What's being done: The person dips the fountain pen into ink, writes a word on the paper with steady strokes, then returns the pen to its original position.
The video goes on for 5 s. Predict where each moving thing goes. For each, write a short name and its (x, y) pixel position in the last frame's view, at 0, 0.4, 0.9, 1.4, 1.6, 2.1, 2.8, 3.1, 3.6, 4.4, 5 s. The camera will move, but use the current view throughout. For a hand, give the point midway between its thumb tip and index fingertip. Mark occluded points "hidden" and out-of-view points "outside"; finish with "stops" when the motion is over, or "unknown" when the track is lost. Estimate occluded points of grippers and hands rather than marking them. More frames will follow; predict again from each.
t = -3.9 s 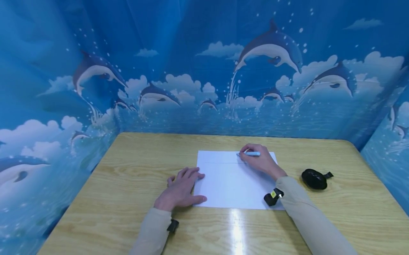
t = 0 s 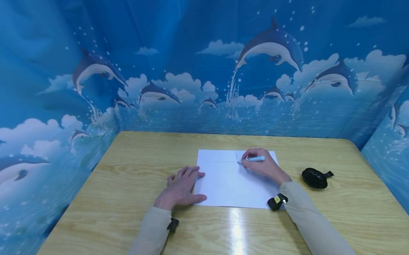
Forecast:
light blue fountain pen: (253, 159) (253, 161) (253, 163) (253, 164) (253, 164) (252, 166) (251, 168) (251, 169) (249, 171) (248, 174) (245, 176)
right hand: (241, 162) (241, 163) (241, 165) (241, 167) (241, 168) (240, 169) (240, 172) (239, 174) (237, 176) (235, 178) (232, 182)

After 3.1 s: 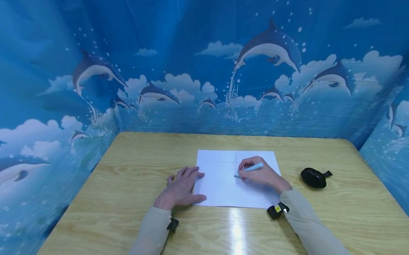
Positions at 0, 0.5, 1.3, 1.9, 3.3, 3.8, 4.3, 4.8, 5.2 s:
light blue fountain pen: (250, 169) (249, 171) (247, 174) (244, 176) (237, 182) (236, 184) (235, 184) (232, 186) (230, 187)
right hand: (238, 174) (237, 176) (235, 178) (231, 182) (225, 189) (223, 192) (222, 192) (219, 193) (217, 195)

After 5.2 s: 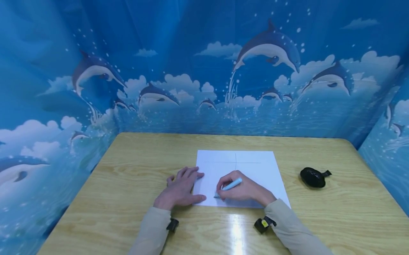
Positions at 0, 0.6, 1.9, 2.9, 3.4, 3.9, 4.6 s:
light blue fountain pen: (229, 187) (236, 181) (251, 164) (251, 164) (251, 165) (252, 166) (254, 169)
right hand: (217, 195) (222, 186) (239, 162) (239, 164) (240, 165) (241, 167) (243, 169)

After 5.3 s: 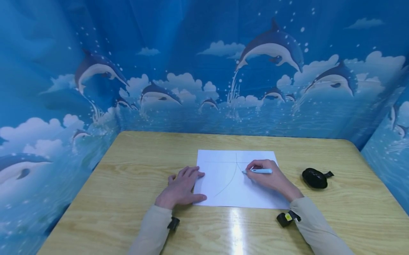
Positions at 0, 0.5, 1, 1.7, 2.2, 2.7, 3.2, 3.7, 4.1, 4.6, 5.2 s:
light blue fountain pen: (258, 171) (261, 174) (262, 175) (264, 178) (267, 181) (269, 184) (272, 186) (275, 189) (277, 191) (279, 192) (281, 194)
right hand: (246, 171) (248, 174) (249, 176) (251, 180) (253, 183) (256, 185) (258, 188) (260, 190) (262, 192) (265, 195) (267, 196)

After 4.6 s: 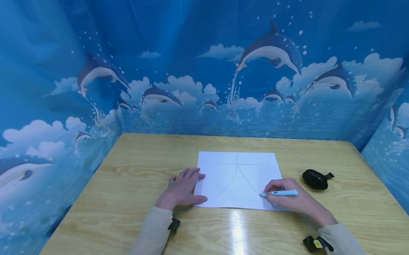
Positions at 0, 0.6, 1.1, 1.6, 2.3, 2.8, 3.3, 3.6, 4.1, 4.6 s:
light blue fountain pen: (279, 193) (282, 195) (282, 195) (286, 189) (296, 187) (302, 184) (307, 181) (312, 180) (321, 178) (332, 179)
right hand: (265, 196) (267, 197) (268, 197) (270, 188) (280, 182) (289, 180) (299, 177) (307, 179) (318, 177) (331, 181)

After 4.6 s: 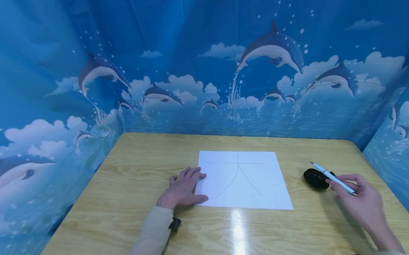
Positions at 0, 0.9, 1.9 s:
right hand: (332, 180) (340, 186) (337, 188)

